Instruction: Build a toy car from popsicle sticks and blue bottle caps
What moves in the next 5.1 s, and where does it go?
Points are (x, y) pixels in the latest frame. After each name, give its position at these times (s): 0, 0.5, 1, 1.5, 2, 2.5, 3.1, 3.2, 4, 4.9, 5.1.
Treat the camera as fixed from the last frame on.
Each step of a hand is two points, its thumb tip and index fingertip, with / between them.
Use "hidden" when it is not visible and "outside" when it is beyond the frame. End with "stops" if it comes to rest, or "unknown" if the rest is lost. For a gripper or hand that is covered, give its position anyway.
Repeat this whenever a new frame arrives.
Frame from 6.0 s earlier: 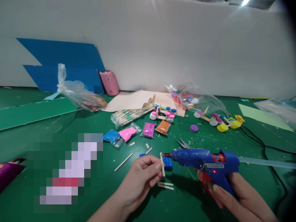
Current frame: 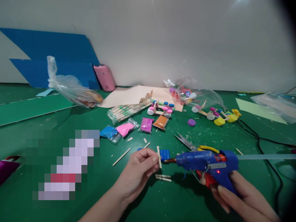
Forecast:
short wooden stick: (159, 157) (159, 156) (158, 155) (156, 153) (157, 154) (159, 157) (160, 159) (160, 158) (160, 158) (160, 160) (162, 163)
short wooden stick: (163, 176) (163, 176) (163, 176) (162, 172) (169, 172) (163, 159) (161, 159) (161, 159) (161, 159) (161, 160) (163, 163)
left hand: (160, 156)/(158, 164) (160, 156)/(157, 163) (159, 154)/(157, 160) (157, 152)/(155, 157) (159, 154)/(157, 161) (160, 158)/(160, 165) (161, 158)/(160, 165) (161, 158)/(160, 165) (160, 158)/(159, 165) (161, 160)/(158, 165) (163, 161)/(161, 168)

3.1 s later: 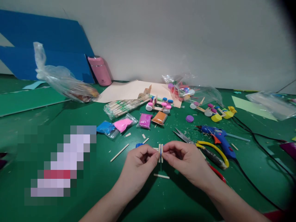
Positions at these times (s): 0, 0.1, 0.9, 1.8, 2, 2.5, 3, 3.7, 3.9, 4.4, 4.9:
short wooden stick: (160, 154) (160, 153) (159, 154) (160, 155) (162, 158) (164, 156) (166, 153) (167, 153) (167, 153) (168, 154) (166, 159)
short wooden stick: (162, 154) (162, 153) (161, 154) (162, 155) (164, 158) (166, 156) (166, 153) (167, 153) (167, 153) (169, 154) (167, 158)
left hand: (161, 153)/(160, 160) (161, 153)/(159, 160) (160, 153)/(159, 160) (161, 154)/(158, 160) (163, 155)/(161, 162) (163, 155)/(166, 159) (165, 161)/(168, 160) (164, 159)/(167, 159) (164, 159)/(167, 159) (165, 160)/(168, 162) (166, 158)/(165, 164)
right hand: (164, 155)/(161, 154) (164, 156)/(161, 155) (163, 155)/(161, 155) (165, 153)/(160, 152) (164, 156)/(157, 152) (165, 155)/(162, 151) (167, 156)/(164, 149) (168, 155)/(165, 151) (168, 156)/(165, 152) (170, 154)/(166, 150) (166, 157)/(163, 157)

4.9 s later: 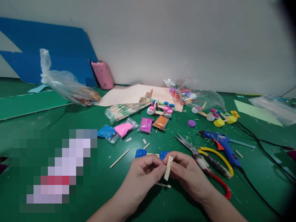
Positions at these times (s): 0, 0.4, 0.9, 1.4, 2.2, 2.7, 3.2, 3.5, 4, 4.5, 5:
blue hot glue gun: (221, 141) (221, 141) (221, 141) (221, 141) (221, 141) (222, 140) (224, 137) (227, 134) (216, 141) (209, 142) (208, 140)
short wooden stick: (167, 168) (167, 169) (167, 169) (166, 165) (162, 160) (160, 159) (162, 161) (165, 154) (161, 140) (161, 143) (162, 145)
short wooden stick: (169, 168) (169, 170) (169, 169) (167, 165) (164, 160) (162, 158) (164, 161) (167, 154) (163, 139) (163, 142) (164, 145)
left hand: (168, 167)/(167, 172) (169, 166)/(166, 170) (170, 168)/(169, 169) (167, 164)/(164, 169) (163, 159)/(161, 164) (162, 157)/(158, 162) (165, 160)/(159, 163) (167, 151)/(163, 156) (162, 137)/(160, 144) (163, 140)/(159, 148) (164, 143)/(160, 149)
right hand: (168, 165)/(165, 165) (168, 167)/(165, 166) (168, 165)/(162, 162) (168, 162)/(168, 166) (178, 161)/(175, 162) (231, 152)/(232, 147) (228, 147)/(225, 146) (232, 147)/(226, 149) (221, 158)/(210, 146) (213, 160)/(203, 151) (212, 159)/(202, 151)

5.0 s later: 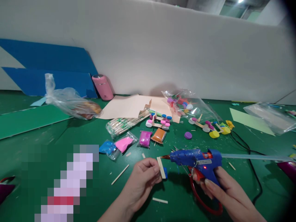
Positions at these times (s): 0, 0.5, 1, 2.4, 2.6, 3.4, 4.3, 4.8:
blue hot glue gun: (201, 162) (202, 162) (202, 163) (204, 167) (205, 169) (206, 172) (207, 177) (208, 178)
right hand: (205, 181)/(196, 172) (205, 181)/(196, 173) (205, 182)/(196, 173) (209, 187)/(198, 178) (209, 188)/(199, 182) (211, 193)/(200, 187) (213, 197)/(202, 189) (214, 201)/(204, 188)

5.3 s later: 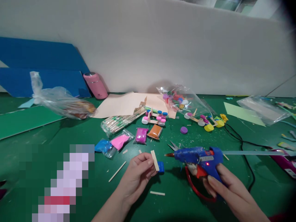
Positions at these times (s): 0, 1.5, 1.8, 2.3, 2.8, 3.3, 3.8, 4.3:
blue hot glue gun: (203, 159) (208, 144) stops
short wooden stick: (154, 161) (153, 158) (157, 161) (161, 167) stops
short wooden stick: (156, 160) (155, 157) (159, 161) (163, 167) stops
short wooden stick: (157, 193) hidden (171, 168) (166, 166) stops
left hand: (155, 159)/(153, 165) (155, 156)/(153, 160) (158, 160)/(156, 164) (163, 166)/(160, 170) stops
right hand: (207, 175)/(200, 170) (173, 187)/(170, 190) (171, 168)/(170, 169) (165, 166)/(165, 165) (164, 168)/(164, 166) (164, 167)/(163, 166) (164, 165)/(163, 165) (164, 170)/(166, 174)

